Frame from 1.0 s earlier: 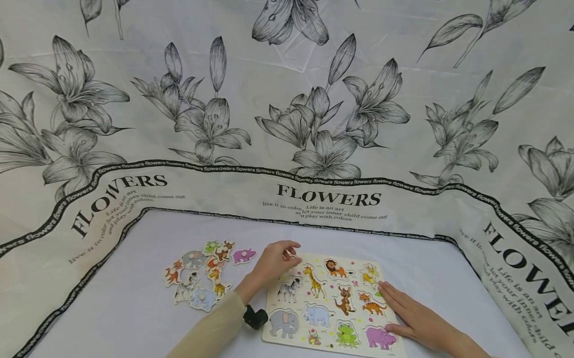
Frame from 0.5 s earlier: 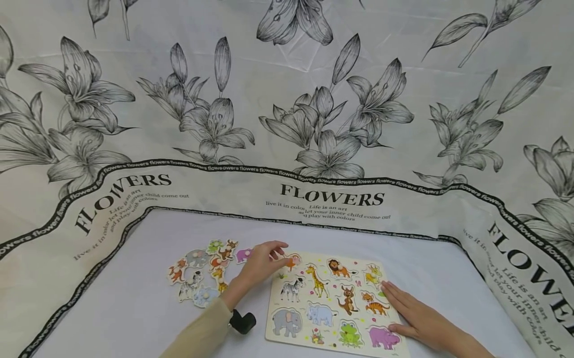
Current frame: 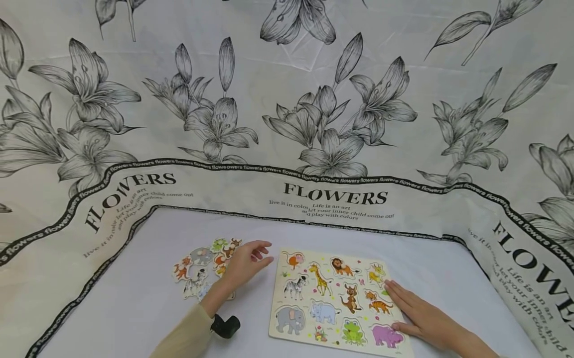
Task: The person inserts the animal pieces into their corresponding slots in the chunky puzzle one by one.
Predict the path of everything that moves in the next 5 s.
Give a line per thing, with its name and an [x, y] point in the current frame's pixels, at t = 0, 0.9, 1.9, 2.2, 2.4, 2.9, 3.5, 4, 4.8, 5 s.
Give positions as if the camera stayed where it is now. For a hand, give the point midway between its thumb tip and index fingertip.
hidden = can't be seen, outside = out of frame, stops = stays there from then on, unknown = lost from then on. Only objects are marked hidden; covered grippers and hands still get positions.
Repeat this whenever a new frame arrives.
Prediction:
light blue rhino puzzle piece: [207, 286] [207, 286] [207, 286] [207, 286] [207, 286] [213, 297] [214, 296] [220, 295] [237, 298] [243, 297]
left hand: [281, 250] [243, 261] [222, 288] [223, 290] [222, 290] [223, 291] [223, 290] [230, 289] [245, 290] [251, 290]

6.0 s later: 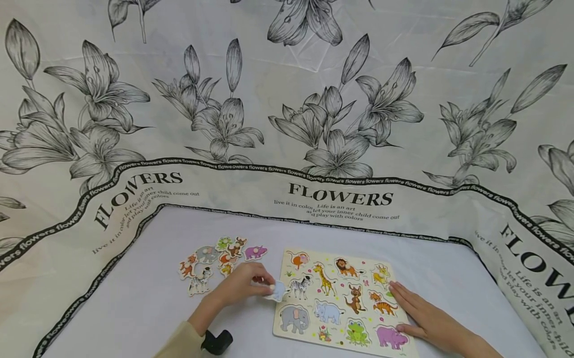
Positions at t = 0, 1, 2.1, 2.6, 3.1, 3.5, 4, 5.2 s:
light blue rhino puzzle piece: [277, 291] [307, 300] [329, 308] stops
left hand: [283, 287] [313, 295] [334, 304] [339, 306] [339, 309] [339, 310] [337, 311] [330, 304]

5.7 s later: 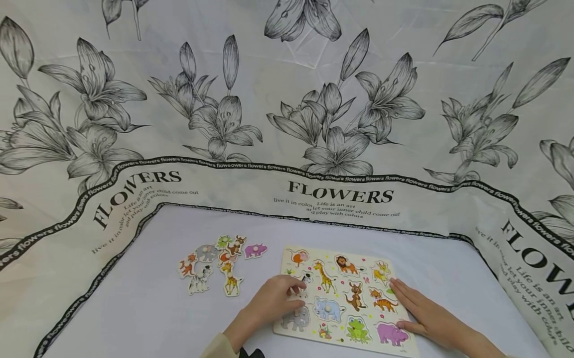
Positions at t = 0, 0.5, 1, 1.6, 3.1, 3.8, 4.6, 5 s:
left hand: [315, 294] [294, 287] [271, 280] [247, 275] [243, 274] [243, 274] [244, 273] [249, 273]

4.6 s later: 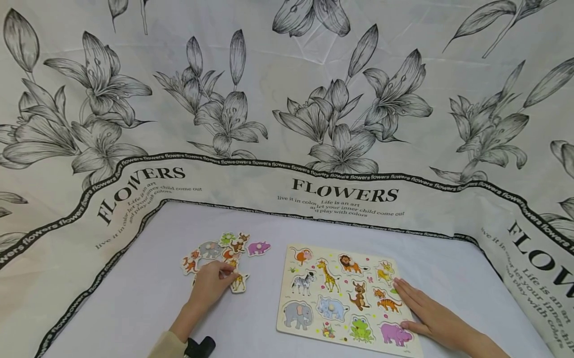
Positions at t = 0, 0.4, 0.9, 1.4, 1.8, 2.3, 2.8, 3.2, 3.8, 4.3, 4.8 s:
yellow giraffe puzzle piece: [238, 279] [243, 280] [255, 278] [271, 279] [283, 279] [292, 280] [306, 279] [314, 278] [323, 278] [331, 278] [332, 280]
left hand: [246, 271] [252, 271] [263, 270] [279, 271] [291, 270] [299, 270] [313, 269] [321, 268] [329, 269] [336, 269] [338, 270]

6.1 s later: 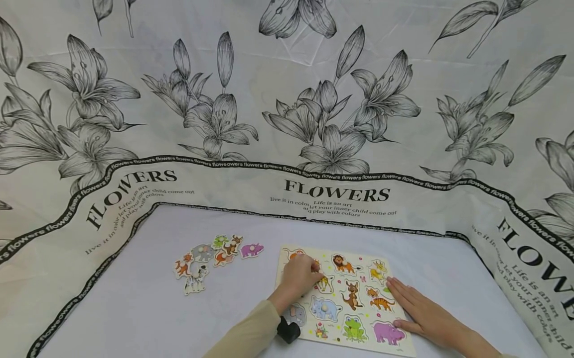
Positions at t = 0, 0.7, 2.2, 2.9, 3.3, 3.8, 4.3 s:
left hand: [329, 272] [330, 273] [300, 260] [278, 256] [270, 250] [263, 248] [264, 246]

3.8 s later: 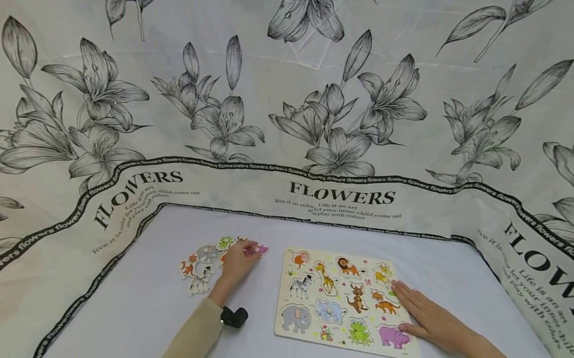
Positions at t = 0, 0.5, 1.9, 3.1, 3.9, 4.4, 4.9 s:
purple hippo puzzle piece: [257, 251] [258, 250] [259, 250] [263, 253] [264, 251] [269, 256] [280, 264]
left hand: [268, 249] [268, 247] [267, 248] [270, 250] [271, 249] [277, 254] [286, 262]

